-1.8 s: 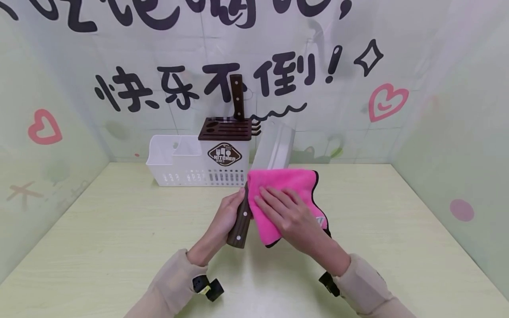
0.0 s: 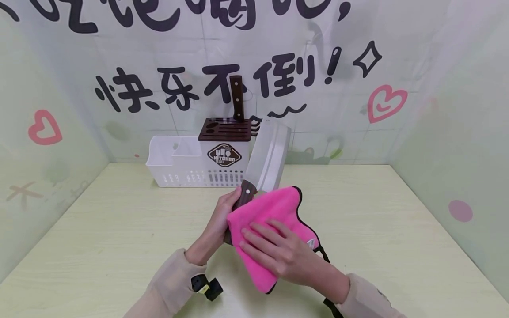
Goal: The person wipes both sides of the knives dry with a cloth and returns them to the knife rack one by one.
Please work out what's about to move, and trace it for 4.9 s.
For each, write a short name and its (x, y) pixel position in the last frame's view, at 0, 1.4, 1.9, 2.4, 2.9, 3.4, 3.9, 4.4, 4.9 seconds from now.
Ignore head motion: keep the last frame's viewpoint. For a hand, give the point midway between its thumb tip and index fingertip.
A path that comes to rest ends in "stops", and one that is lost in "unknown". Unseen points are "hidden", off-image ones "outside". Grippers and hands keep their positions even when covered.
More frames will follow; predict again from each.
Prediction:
steel cleaver with wooden handle: (259, 173) (262, 174) (265, 171) (265, 169) (268, 165) (267, 165) (270, 164) (266, 179) (261, 183)
pink cloth with black trim: (270, 234) (273, 224) (279, 214) (280, 207) (284, 201) (284, 202) (289, 199) (297, 194) (293, 198)
left hand: (240, 190) (242, 193) (244, 194) (244, 197) (245, 199) (242, 202) (247, 202) (253, 206) (259, 216)
right hand: (242, 246) (244, 238) (249, 222) (252, 212) (255, 205) (255, 205) (259, 201) (271, 194) (268, 201)

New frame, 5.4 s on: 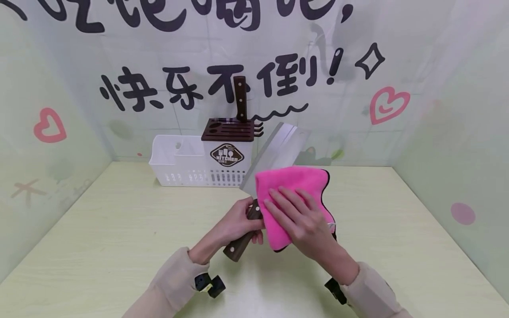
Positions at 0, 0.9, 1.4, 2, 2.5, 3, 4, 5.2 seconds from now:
pink cloth with black trim: (293, 203) (292, 205) (289, 209) (287, 215) (287, 211) (287, 209) (283, 219) (279, 234)
left hand: (262, 218) (258, 209) (254, 199) (252, 195) (251, 198) (252, 197) (246, 194) (247, 197)
right hand: (264, 206) (263, 207) (260, 211) (257, 217) (260, 211) (260, 210) (255, 220) (251, 243)

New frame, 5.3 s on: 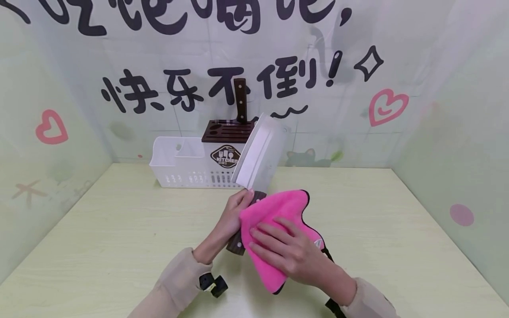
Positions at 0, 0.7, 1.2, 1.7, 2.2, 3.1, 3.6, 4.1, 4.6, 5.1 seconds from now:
pink cloth with black trim: (278, 236) (273, 242) (275, 238) (280, 229) (283, 220) (283, 213) (283, 219) (280, 228) (275, 238) (271, 247)
right hand: (250, 246) (244, 257) (246, 254) (251, 237) (254, 221) (258, 212) (255, 221) (251, 232) (247, 246) (242, 258)

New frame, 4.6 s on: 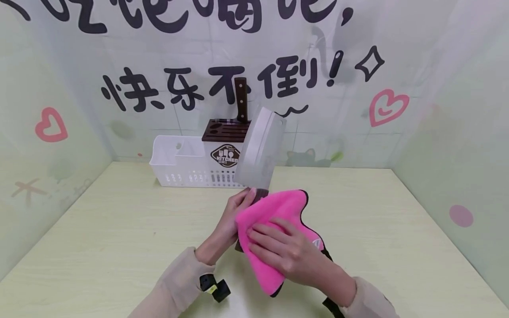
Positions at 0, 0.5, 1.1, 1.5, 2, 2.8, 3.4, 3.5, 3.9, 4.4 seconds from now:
pink cloth with black trim: (275, 238) (271, 246) (267, 249) (268, 243) (274, 236) (280, 222) (283, 216) (284, 216) (287, 215) (290, 211)
right hand: (246, 245) (242, 258) (240, 266) (241, 257) (244, 247) (251, 228) (254, 221) (254, 220) (258, 218) (261, 213)

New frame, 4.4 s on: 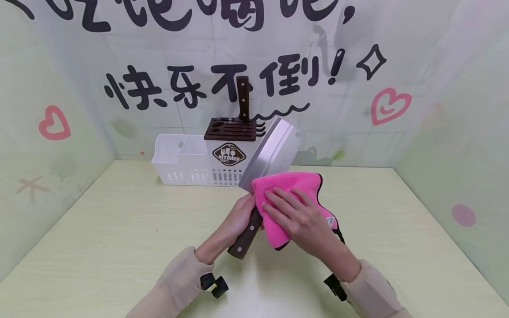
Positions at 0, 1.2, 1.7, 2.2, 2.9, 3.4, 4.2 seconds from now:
steel cleaver with wooden handle: (263, 172) (265, 187) (268, 192) (270, 193) (270, 193) (268, 189) (272, 170)
pink cloth with black trim: (292, 207) (304, 192) (315, 183) (325, 177) (322, 181) (312, 188) (287, 206)
left hand: (257, 196) (258, 209) (257, 213) (259, 215) (259, 215) (259, 213) (261, 221)
right hand: (262, 208) (278, 195) (291, 184) (300, 180) (293, 185) (285, 191) (262, 211)

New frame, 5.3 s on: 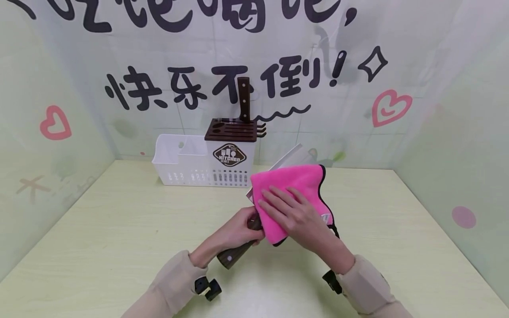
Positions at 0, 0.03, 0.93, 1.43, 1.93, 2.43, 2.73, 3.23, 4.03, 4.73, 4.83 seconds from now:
steel cleaver with wooden handle: (279, 166) (279, 165) (271, 199) (272, 201) (273, 201) (272, 201) (271, 200) (264, 199) (260, 194) stops
pink cloth with black trim: (289, 200) (290, 199) (310, 184) (317, 178) (320, 175) (323, 177) (325, 178) (327, 182) (323, 200) (322, 210) (322, 210)
left hand: (263, 229) (263, 229) (260, 233) (261, 234) (261, 235) (261, 236) (260, 234) (253, 233) (248, 228) stops
right hand: (262, 207) (262, 206) (281, 188) (289, 182) (296, 178) unknown

